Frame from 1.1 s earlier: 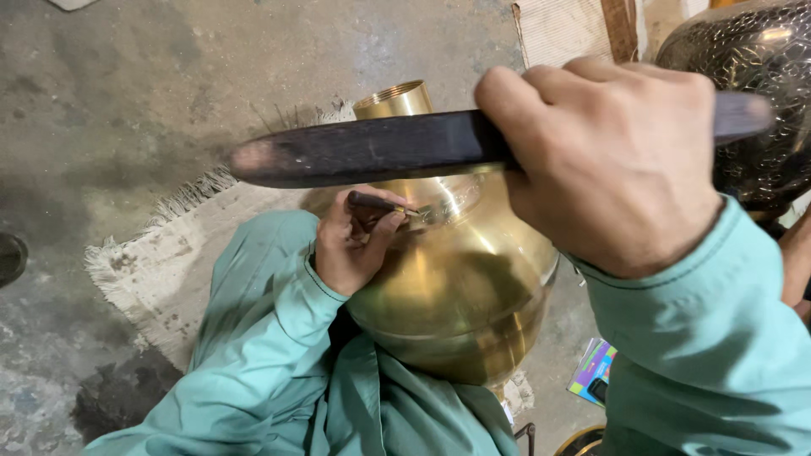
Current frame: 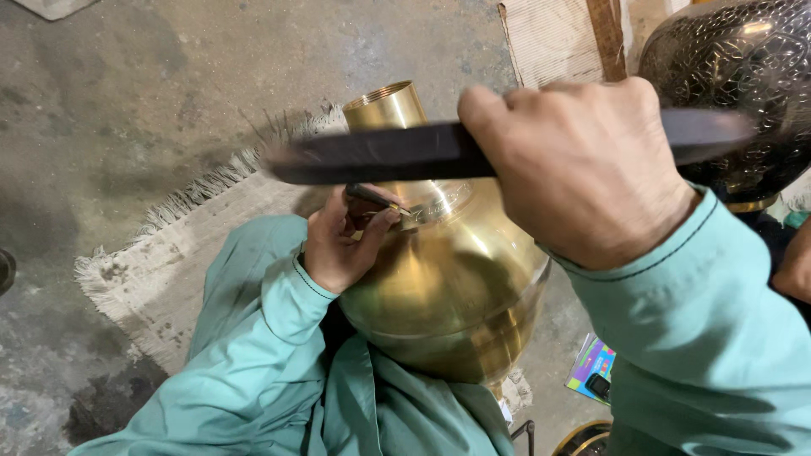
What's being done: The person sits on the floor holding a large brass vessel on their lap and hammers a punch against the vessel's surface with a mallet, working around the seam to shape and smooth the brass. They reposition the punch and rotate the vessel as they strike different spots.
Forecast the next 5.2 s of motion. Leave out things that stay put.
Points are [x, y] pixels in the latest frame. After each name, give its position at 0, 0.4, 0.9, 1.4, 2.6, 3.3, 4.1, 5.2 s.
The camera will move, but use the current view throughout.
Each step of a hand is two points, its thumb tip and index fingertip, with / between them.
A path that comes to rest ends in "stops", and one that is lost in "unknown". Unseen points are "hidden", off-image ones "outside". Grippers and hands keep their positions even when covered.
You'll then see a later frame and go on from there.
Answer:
dark wooden mallet stick: [504, 146] [496, 130] [585, 174] [585, 214] [574, 220] [577, 244] [542, 261] [550, 194]
small metal punch: [380, 200] [388, 189] [420, 189] [454, 202] [434, 192] [455, 226] [443, 245] [393, 203]
large brass vessel: [440, 266] [440, 268] [441, 261] [445, 265] [450, 260] [451, 268] [440, 269] [421, 255]
left hand: [387, 216]/[381, 201] [398, 211]/[390, 191] [418, 207]/[430, 175] [435, 228]/[468, 196] [425, 219]/[442, 182] [434, 241]/[475, 221] [398, 229]/[449, 235] [391, 222]/[396, 182]
right hand: [503, 124]/[499, 123] [530, 141]/[519, 111] [584, 179]/[585, 160] [570, 220]/[582, 199] [564, 230]/[584, 204] [571, 247]/[577, 222] [546, 248]/[559, 235] [537, 206]/[556, 177]

